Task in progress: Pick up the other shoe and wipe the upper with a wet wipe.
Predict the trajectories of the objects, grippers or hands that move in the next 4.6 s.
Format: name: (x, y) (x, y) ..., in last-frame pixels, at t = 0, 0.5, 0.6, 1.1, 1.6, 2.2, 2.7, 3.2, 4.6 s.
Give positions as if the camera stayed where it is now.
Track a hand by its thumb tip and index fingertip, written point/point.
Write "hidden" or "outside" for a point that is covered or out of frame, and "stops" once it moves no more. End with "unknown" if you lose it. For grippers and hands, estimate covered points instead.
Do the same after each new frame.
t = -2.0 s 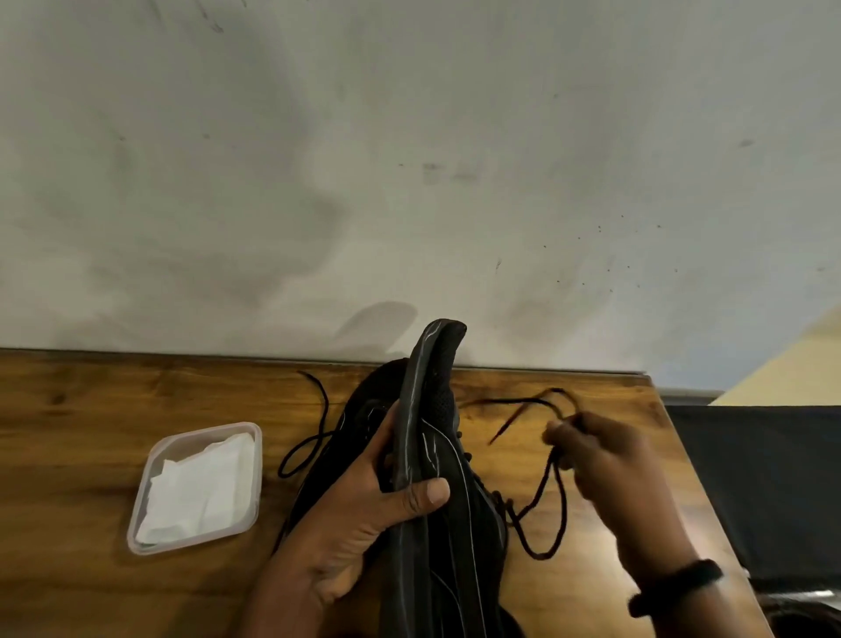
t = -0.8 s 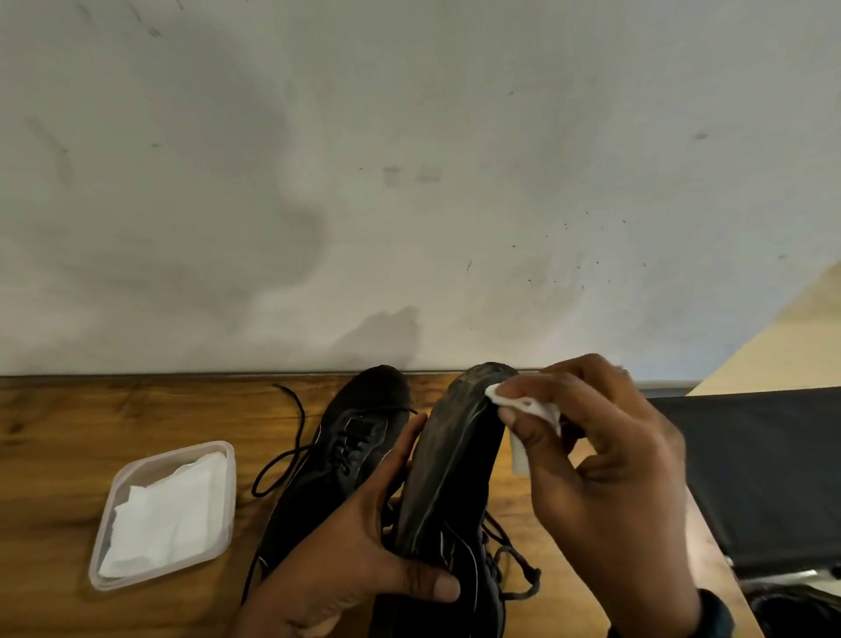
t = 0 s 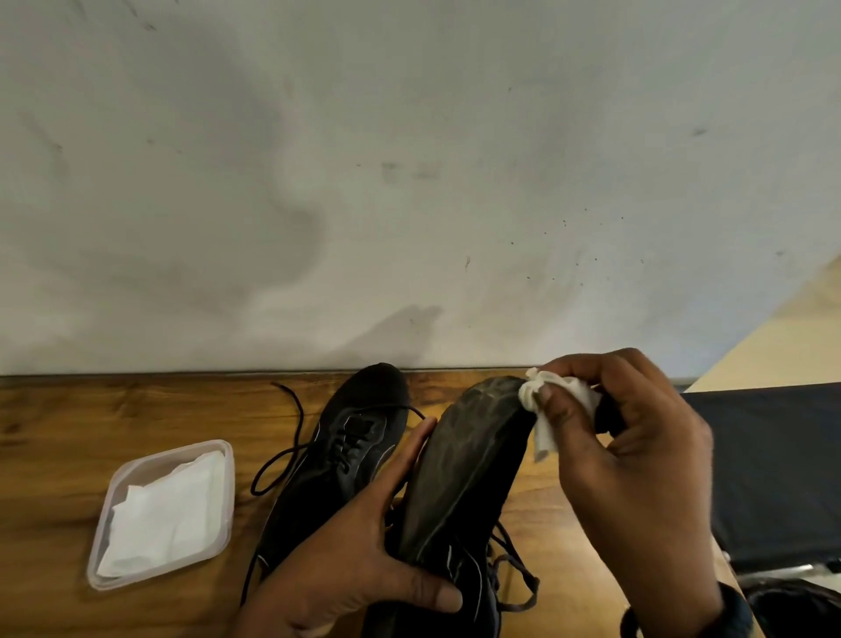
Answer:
black lace-up sneaker: (453, 533) (451, 526) (447, 522) (442, 526) (441, 523) (439, 529) (435, 527) (439, 526) (428, 529)
crumpled white wet wipe: (552, 400) (522, 412) (515, 411) (548, 398) (510, 419) (522, 416) (518, 421) (506, 431) (448, 479)
left hand: (463, 595)/(439, 413) (464, 584)/(436, 414) (466, 583)/(433, 412) (463, 581)/(431, 414) (463, 581)/(429, 414) (461, 576)/(437, 426) (458, 570)/(437, 430) (466, 560)/(434, 425) (449, 521)/(389, 399)
right hand: (534, 393)/(540, 379) (512, 402)/(510, 393) (508, 402)/(504, 387) (533, 407)/(535, 387) (496, 425)/(484, 399) (499, 427)/(494, 402) (499, 431)/(491, 408) (488, 441)/(481, 422) (441, 477)/(422, 473)

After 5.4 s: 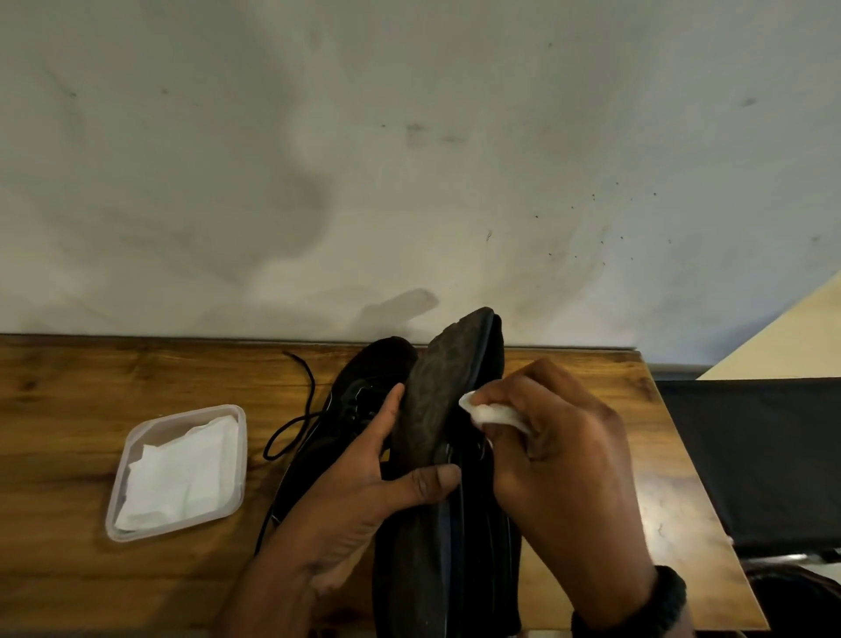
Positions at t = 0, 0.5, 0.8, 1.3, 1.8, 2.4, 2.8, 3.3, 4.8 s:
black lace-up sneaker: (453, 489) (441, 480) (453, 483) (455, 490) (441, 491) (433, 479) (419, 465) (429, 477) (421, 470)
crumpled white wet wipe: (494, 414) (545, 390) (486, 413) (475, 437) (473, 438) (480, 485) (464, 470) (467, 425) (435, 455)
left hand: (456, 488)/(410, 373) (428, 465)/(413, 384) (443, 472)/(433, 400) (434, 424)/(431, 412) (429, 413)/(431, 418) (418, 410)/(415, 399) (399, 397)/(406, 397) (426, 414)/(416, 385) (426, 414)/(413, 383)
right hand: (485, 421)/(466, 405) (528, 401)/(517, 379) (480, 421)/(460, 400) (467, 435)/(442, 430) (470, 439)/(445, 434) (473, 484)/(443, 491) (461, 472)/(430, 471) (462, 422)/(446, 413) (428, 450)/(411, 444)

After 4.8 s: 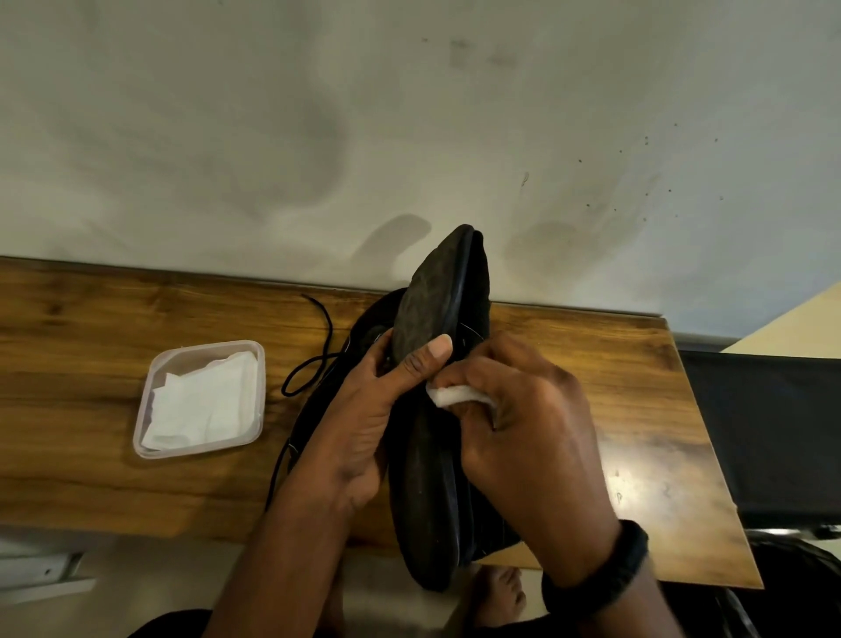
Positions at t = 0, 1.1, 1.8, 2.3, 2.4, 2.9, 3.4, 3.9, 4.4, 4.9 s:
black lace-up sneaker: (440, 410) (435, 403) (438, 395) (444, 408) (439, 402) (433, 392) (418, 383) (412, 373) (395, 360) (377, 343)
crumpled white wet wipe: (457, 395) (459, 429) (491, 403) (490, 371) (485, 388) (487, 423) (440, 450) (452, 465) (440, 456) (416, 428)
left hand: (451, 354)/(435, 327) (447, 348)/(427, 318) (416, 324)/(411, 320) (443, 348)/(428, 328) (439, 347)/(418, 321) (432, 334)/(401, 307) (421, 328)/(397, 312) (395, 316)/(397, 319) (361, 310)/(380, 316) (339, 304)/(363, 309)
right hand: (450, 390)/(434, 382) (448, 431)/(422, 429) (483, 414)/(455, 399) (482, 377)/(462, 357) (480, 387)/(456, 376) (475, 424)/(449, 420) (433, 452)/(405, 446) (450, 468)/(415, 466) (439, 464)/(410, 458) (423, 430)/(389, 424)

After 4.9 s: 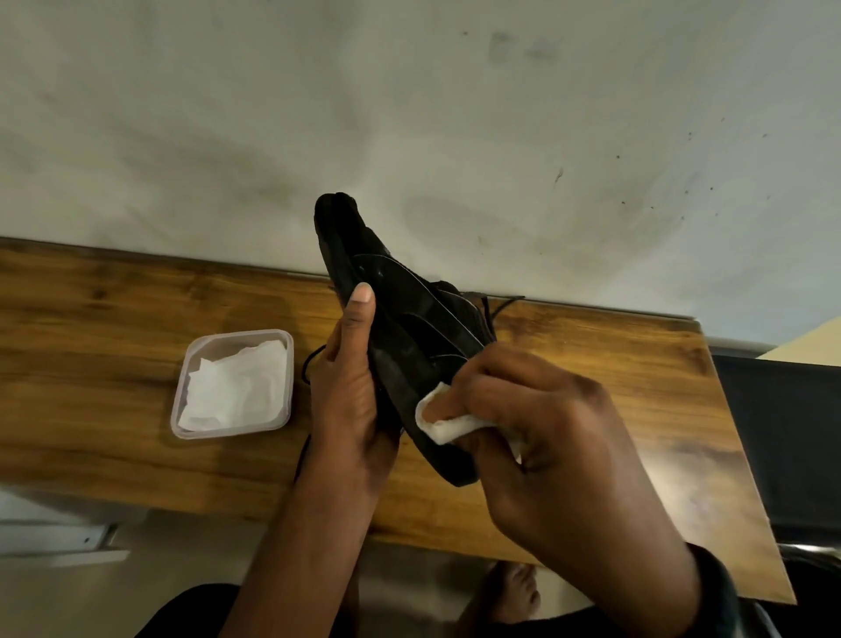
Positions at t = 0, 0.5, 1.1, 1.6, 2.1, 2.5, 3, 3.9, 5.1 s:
black lace-up sneaker: (407, 335) (417, 342) (424, 347) (426, 345) (415, 336) (393, 324) (361, 313) (368, 309) (482, 373)
crumpled white wet wipe: (449, 420) (481, 395) (481, 394) (475, 453) (451, 423) (475, 426) (479, 386) (499, 357) (565, 346)
left hand: (373, 296)/(393, 302) (396, 295)/(376, 288) (428, 299)/(375, 274) (430, 305)/(377, 268) (400, 294)/(368, 274) (338, 289)/(373, 288) (283, 289)/(344, 270) (307, 277)/(325, 264) (501, 329)/(442, 254)
right hand: (456, 422)/(423, 414) (489, 392)/(461, 380) (496, 394)/(466, 387) (489, 434)/(450, 450) (464, 412)/(427, 420) (494, 418)/(447, 426) (488, 383)/(459, 377) (490, 368)/(473, 347) (554, 349)/(540, 325)

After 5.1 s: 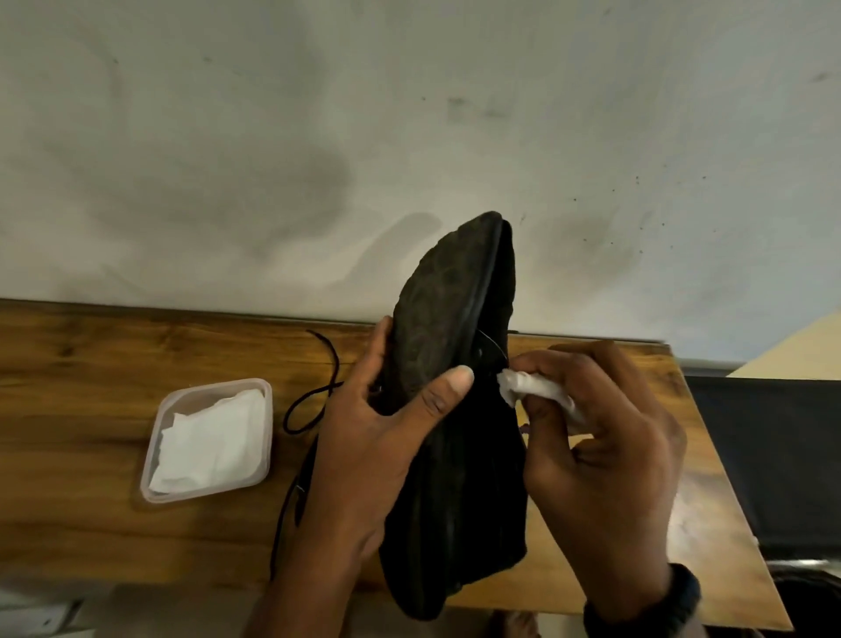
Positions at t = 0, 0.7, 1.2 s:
black lace-up sneaker: (457, 421) (380, 389) (383, 372)
crumpled white wet wipe: (536, 389) (482, 405) (537, 385)
left hand: (471, 378)/(413, 304) (325, 350)/(374, 343) (324, 362)/(385, 328)
right hand: (526, 392)/(510, 370) (494, 417)/(466, 393) (522, 365)/(534, 348)

